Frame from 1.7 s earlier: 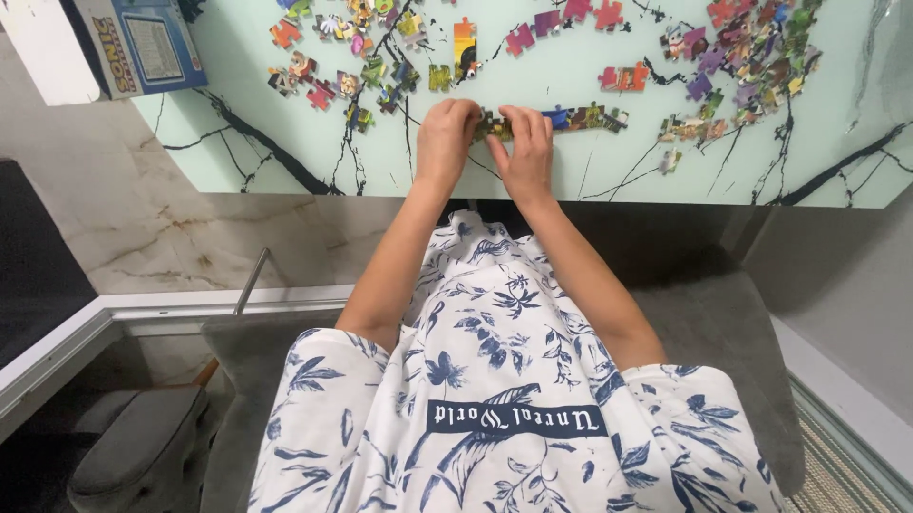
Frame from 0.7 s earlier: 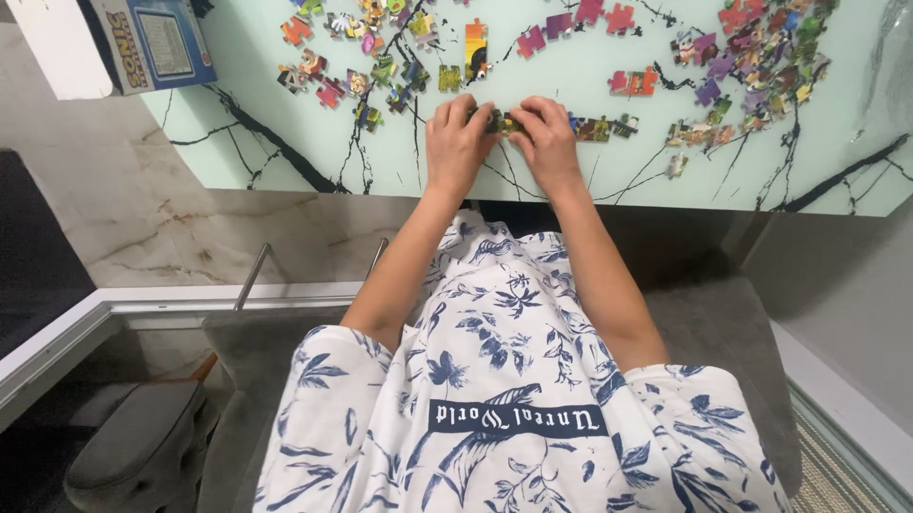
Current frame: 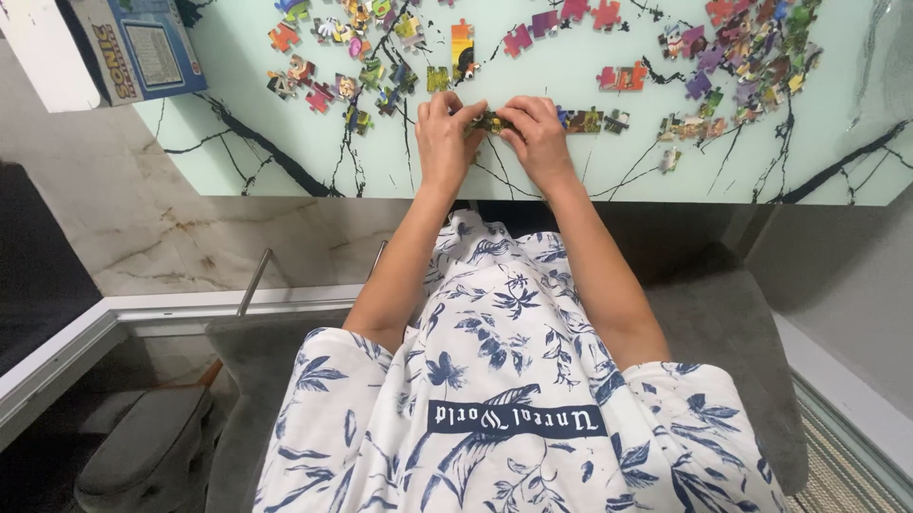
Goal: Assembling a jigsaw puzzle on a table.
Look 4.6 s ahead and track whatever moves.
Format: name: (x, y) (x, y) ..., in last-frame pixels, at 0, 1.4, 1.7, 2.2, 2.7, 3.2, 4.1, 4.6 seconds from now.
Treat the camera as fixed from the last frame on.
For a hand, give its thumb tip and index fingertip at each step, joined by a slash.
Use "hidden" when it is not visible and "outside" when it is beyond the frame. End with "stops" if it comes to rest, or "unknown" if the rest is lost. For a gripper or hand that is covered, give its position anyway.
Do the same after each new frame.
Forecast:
dark green puzzle piece with white curve: (492, 123) (506, 157) stops
dark green puzzle piece: (476, 123) (489, 160) stops
left hand: (477, 136)/(483, 103) (468, 161)/(464, 138) (455, 142)/(460, 117) (450, 145)/(462, 122) (462, 156)/(475, 135) (481, 169)/(474, 138) (478, 177)/(480, 153) (491, 184)/(503, 161)
right hand: (500, 135)/(499, 112) (566, 150)/(572, 145) (504, 167)/(509, 147) (523, 156)/(524, 130) (522, 158)/(525, 132) (524, 164)/(536, 132) (528, 168)/(542, 142) (569, 150)/(591, 122)

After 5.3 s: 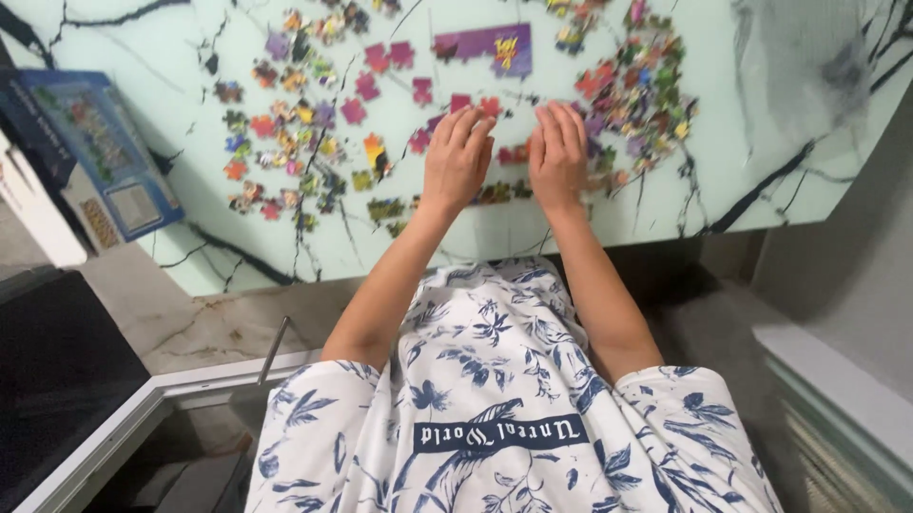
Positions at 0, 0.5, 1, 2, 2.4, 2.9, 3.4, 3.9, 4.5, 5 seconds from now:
blue and yellow puzzle piece: hidden hidden hidden outside (604, 0) (586, 4) outside outside stops
left hand: (488, 140)/(490, 121) outside outside outside (568, 12)/outside (554, 31)/(568, 8) (548, 42)/(565, 10) (524, 51)/(559, 15) (551, 49)/(587, 12) (531, 23)/(554, 8)
right hand: (538, 128)/(539, 110) outside outside outside outside outside (658, 5)/outside (647, 14)/outside (628, 16)/outside (652, 44)/(657, 30)

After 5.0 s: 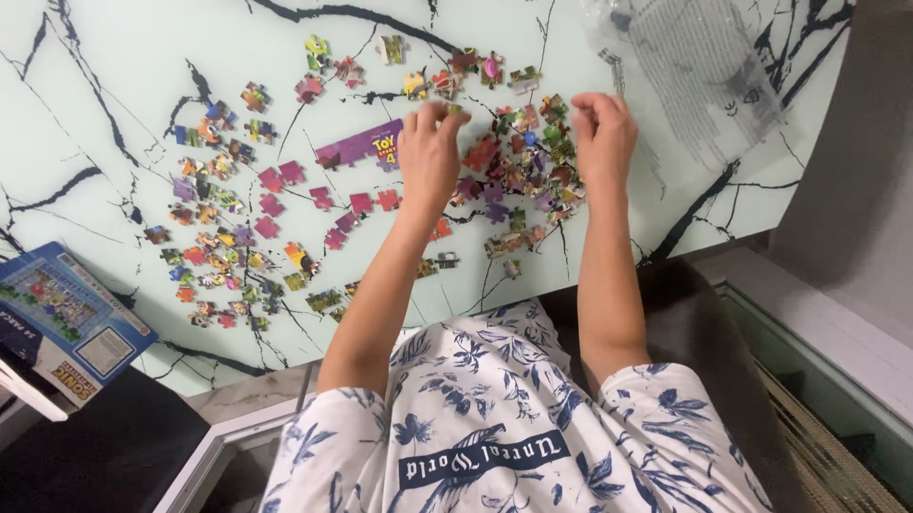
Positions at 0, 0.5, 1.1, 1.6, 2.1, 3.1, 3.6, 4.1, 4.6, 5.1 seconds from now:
light green and peach puzzle piece: (526, 117) (526, 117) (526, 99) (534, 99) (541, 92) (505, 222) (442, 242) (387, 276) (390, 276) (379, 287)
left hand: (448, 130)/(465, 112) (465, 174)/(485, 152) (489, 144)/(516, 105) (486, 147)/(511, 119) (477, 152)/(495, 120) (440, 272)/(448, 254) (418, 307)/(422, 278) (381, 329)/(381, 306) (384, 326)/(385, 305) (369, 295)/(372, 286)
right hand: (578, 111)/(577, 99) (584, 92)/(587, 89) (564, 135)/(583, 118) (572, 109)/(563, 93) (543, 105)/(562, 93) (516, 222)/(515, 219) (452, 248)/(454, 241) (397, 280)/(404, 272) (399, 279)/(408, 271) (387, 294)/(392, 276)

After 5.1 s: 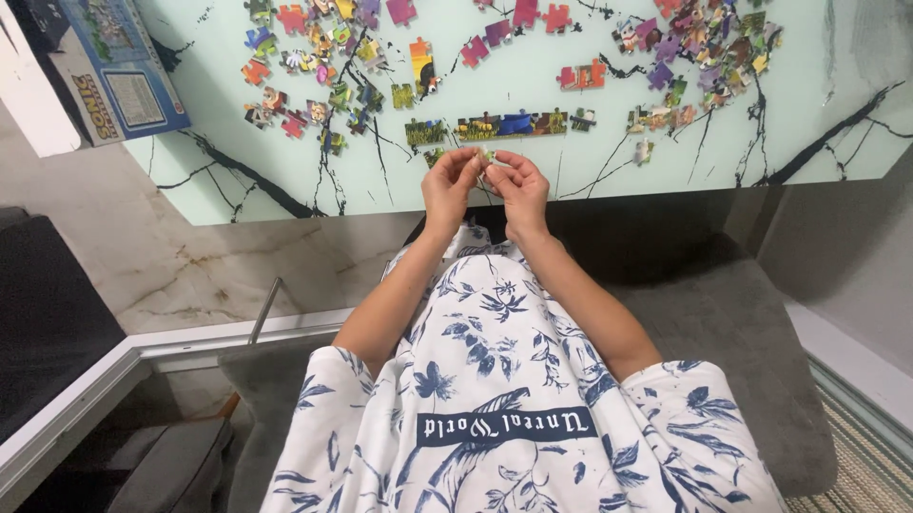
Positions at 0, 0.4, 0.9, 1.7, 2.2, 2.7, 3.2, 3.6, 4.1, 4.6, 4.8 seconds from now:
light green and peach puzzle piece: (485, 158) (492, 139) (498, 136) (585, 83) (596, 52) (593, 49) (593, 49) (593, 49) (593, 49) hidden hidden
magenta puzzle piece: (646, 33) (646, 33) (646, 33) (646, 33) (646, 33) (646, 33) (646, 33) (615, 67) (595, 72) outside outside
left hand: (477, 161)/(478, 155) (481, 144)/(483, 129) (483, 140)/(488, 124) (531, 143)/(533, 133) (534, 133)/(537, 123) (569, 128)/(572, 111) (605, 96)/(624, 66) (614, 94)/(630, 61) (605, 75)/(603, 42) outside outside
right hand: (491, 169)/(497, 153) (506, 149)/(505, 137) (509, 147)/(508, 137) (590, 78)/(598, 63) (607, 47)/(608, 34) (635, 106)/(638, 95) (649, 123)/(664, 96) (636, 75)/(650, 41) (626, 63)/(628, 45) outside (528, 2)/outside

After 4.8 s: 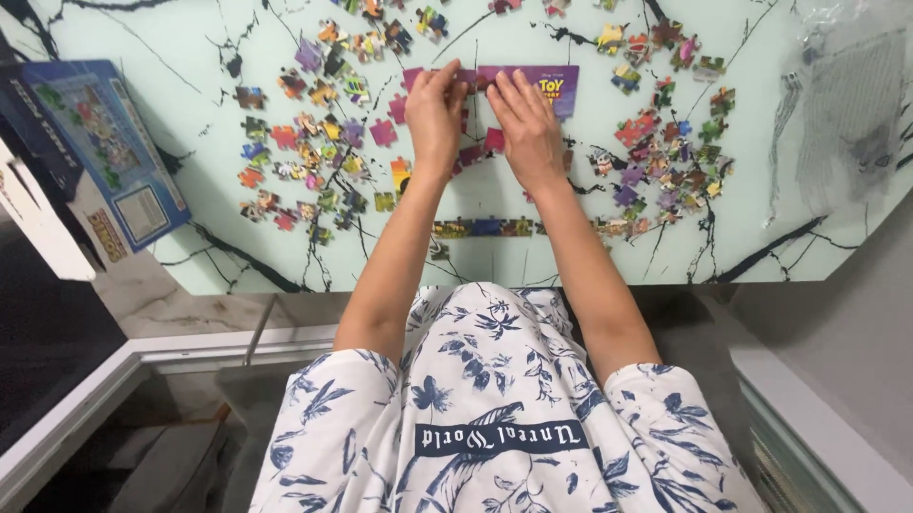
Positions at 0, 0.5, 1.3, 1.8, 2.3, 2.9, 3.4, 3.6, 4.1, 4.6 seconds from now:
magenta puzzle piece: (466, 78) (469, 79) (463, 79) (464, 76) (453, 96) (439, 119) (428, 122) stops
coral red puzzle piece: (531, 146) (531, 146) (531, 146) (531, 146) (531, 146) (531, 146) (531, 146) (532, 145) (454, 95) (461, 76)
left hand: (462, 84)/(457, 60) (466, 80)/(445, 77) (461, 96)/(454, 66) (459, 91)/(453, 64) (462, 87)/(452, 63) (427, 119)/(422, 113) (495, 171)/(480, 154) (524, 163)/(519, 138) (451, 92)/(448, 82) (454, 68)/(451, 68)
right hand: (507, 115)/(489, 86) (505, 114)/(492, 88) (495, 105)/(483, 78) (501, 105)/(480, 75) (500, 110)/(482, 79) (551, 149)/(548, 138) (539, 158)/(559, 137) (533, 155)/(545, 131) (502, 116)/(491, 88) (498, 107)/(481, 74)

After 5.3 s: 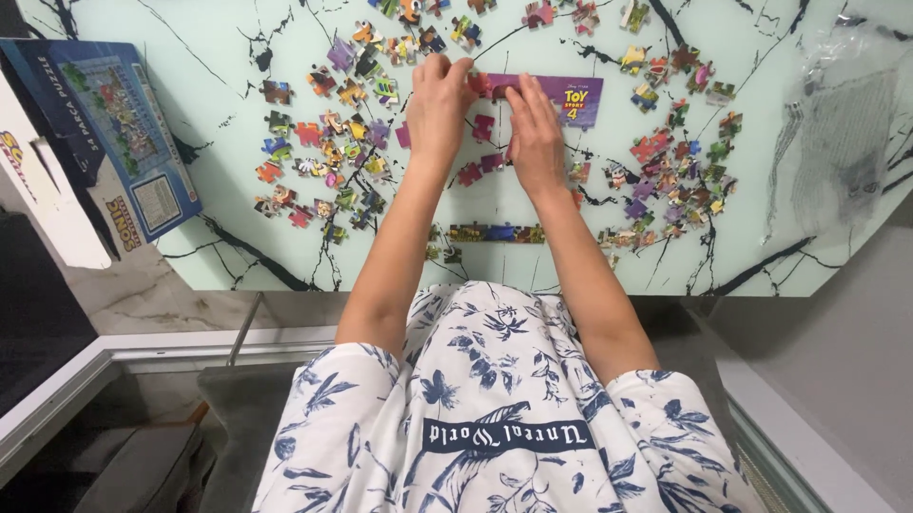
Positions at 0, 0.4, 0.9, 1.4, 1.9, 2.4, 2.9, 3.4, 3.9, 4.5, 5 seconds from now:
magenta puzzle piece: (440, 129) (440, 129) (440, 129) (440, 129) (440, 129) (440, 129) (429, 139) (456, 117) (480, 93) stops
coral red puzzle piece: (476, 84) (478, 89) (471, 138) (468, 142) (460, 149) stops
magenta puzzle piece: (404, 135) (404, 135) (404, 135) (403, 134) (402, 132) (397, 134) (402, 134) hidden hidden (434, 145) (434, 145)
left hand: (464, 89)/(467, 67) (471, 94)/(465, 85) (456, 141)/(456, 136) (405, 132)/(401, 125) (417, 150)/(403, 122) (402, 146)/(398, 121) (400, 144)/(388, 127) (444, 117)/(443, 99) (465, 80)/(467, 77) (400, 107)/(403, 93) (440, 105)/(437, 77)
right hand: (516, 117)/(510, 85) (540, 118)/(543, 94) (502, 141)/(504, 132) (475, 142)/(476, 134) (468, 149)/(469, 141) (465, 146)/(469, 140) (429, 152)/(432, 128) (466, 128)/(471, 119) (497, 124)/(498, 95) (500, 124)/(491, 92) (506, 140)/(478, 88)

